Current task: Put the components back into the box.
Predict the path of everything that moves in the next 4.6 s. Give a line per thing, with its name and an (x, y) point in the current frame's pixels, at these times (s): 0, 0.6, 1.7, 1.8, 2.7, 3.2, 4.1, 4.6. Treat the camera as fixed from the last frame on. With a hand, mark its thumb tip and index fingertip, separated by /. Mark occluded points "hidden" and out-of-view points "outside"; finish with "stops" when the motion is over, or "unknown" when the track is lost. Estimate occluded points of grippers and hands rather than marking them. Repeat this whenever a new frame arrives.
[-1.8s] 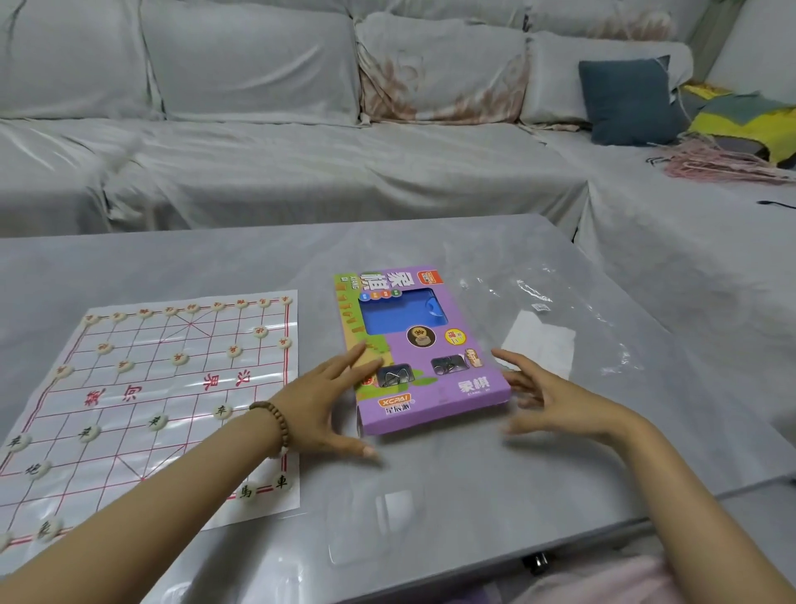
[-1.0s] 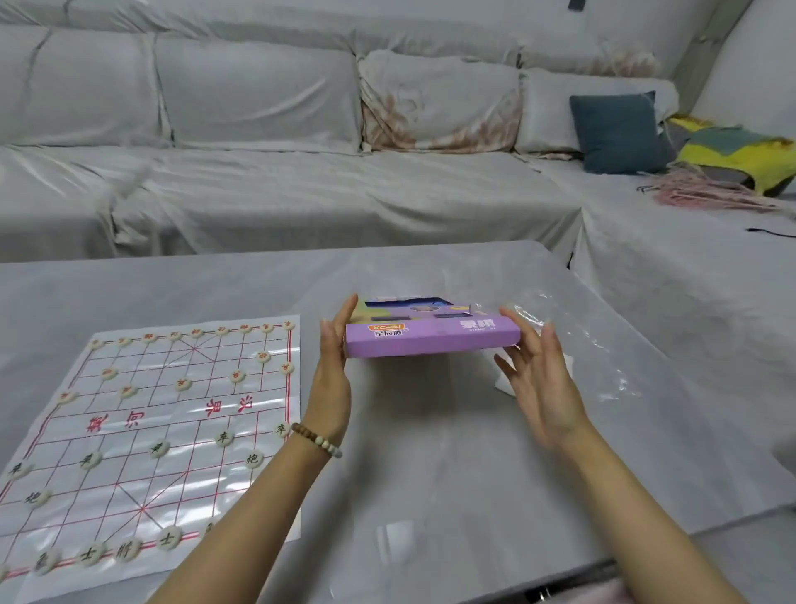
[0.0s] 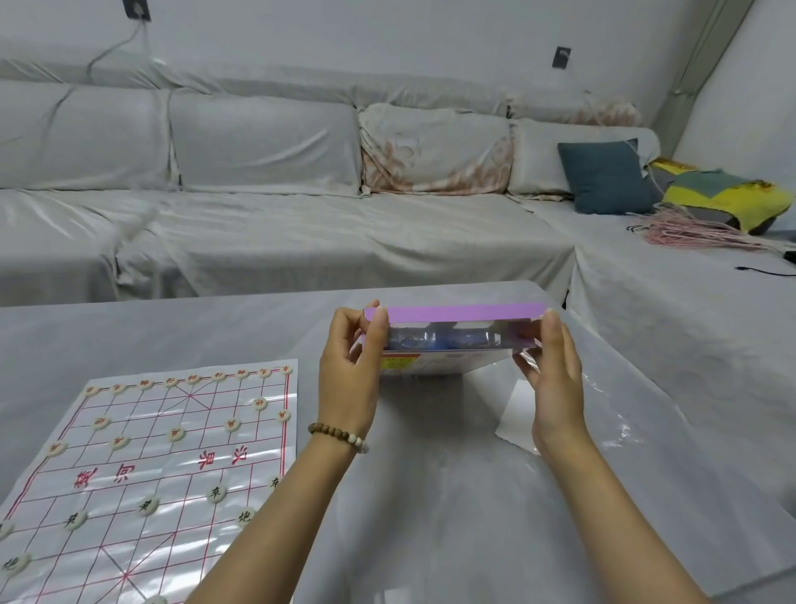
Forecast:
purple chess game box: (454, 336) (445, 341) (437, 334) (437, 331) (438, 320) stops
left hand: (381, 310)/(381, 333) (385, 327)/(380, 334) (388, 305)/(379, 290) (383, 291)/(376, 282) (397, 285)/(393, 284) (394, 279)/(392, 282) (383, 306)/(378, 269) (377, 307)/(387, 282)
right hand: (548, 309)/(522, 325) (527, 314)/(524, 336) (503, 303)/(503, 301) (499, 296)/(500, 295) (486, 297)/(497, 288) (498, 295)/(493, 286) (487, 301)/(496, 297) (485, 300)/(497, 298)

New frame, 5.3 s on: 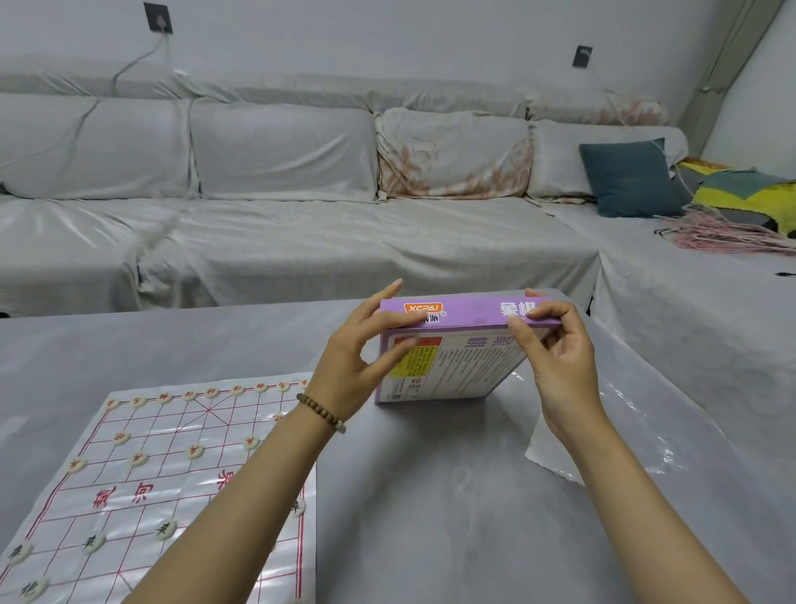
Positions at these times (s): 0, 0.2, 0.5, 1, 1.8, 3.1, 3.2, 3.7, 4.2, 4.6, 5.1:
purple chess game box: (460, 345) (467, 347) (507, 417) (489, 441) (464, 304) (527, 315) stops
clear plastic wrapper with white paper: (551, 448) (551, 448) (551, 448) (551, 448) (551, 448) (551, 448) (605, 376) (588, 497) (457, 474) (462, 565) (462, 457)
left hand: (416, 340)/(424, 310) (421, 343)/(424, 309) (475, 451)/(471, 388) (470, 470)/(495, 450) (394, 305)/(387, 307) (510, 380)/(492, 361) (506, 401)/(487, 377) (494, 432)/(467, 409) (434, 391)/(413, 387) (455, 388)/(481, 438) (428, 425)/(421, 441)
right hand: (511, 319)/(529, 316) (505, 321)/(544, 290) (505, 387)/(495, 377) (503, 459)/(486, 432) (527, 285)/(505, 300) (595, 368)/(602, 363) (589, 399)/(603, 383) (539, 422)/(530, 446) (507, 391)/(505, 375) (456, 427)/(455, 379) (454, 420)/(463, 420)

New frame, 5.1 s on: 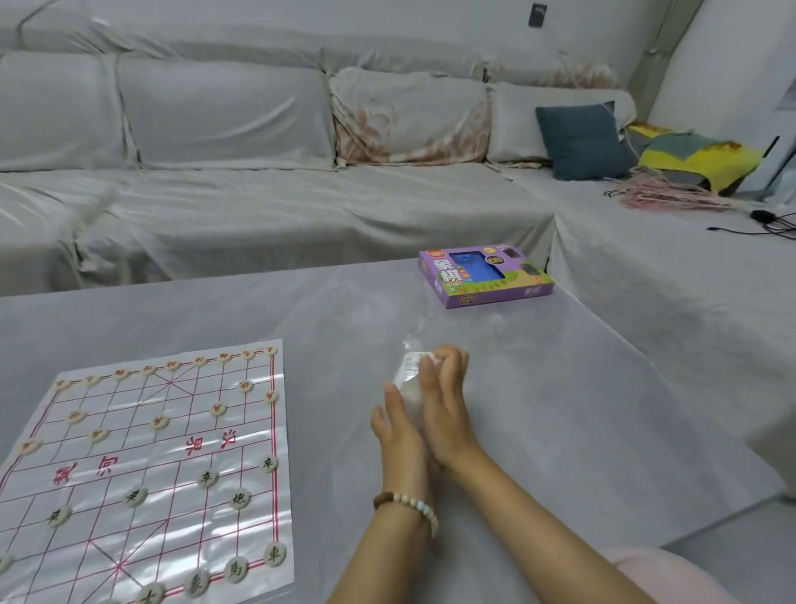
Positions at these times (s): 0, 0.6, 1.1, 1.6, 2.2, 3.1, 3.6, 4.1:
clear plastic wrapper with white paper: (414, 380) (255, 367) outside outside outside outside outside outside
left hand: (391, 373)/(388, 393) (223, 332)/(299, 349) unknown
right hand: (415, 365)/(424, 367) (244, 421)/(239, 349) outside outside outside outside outside outside

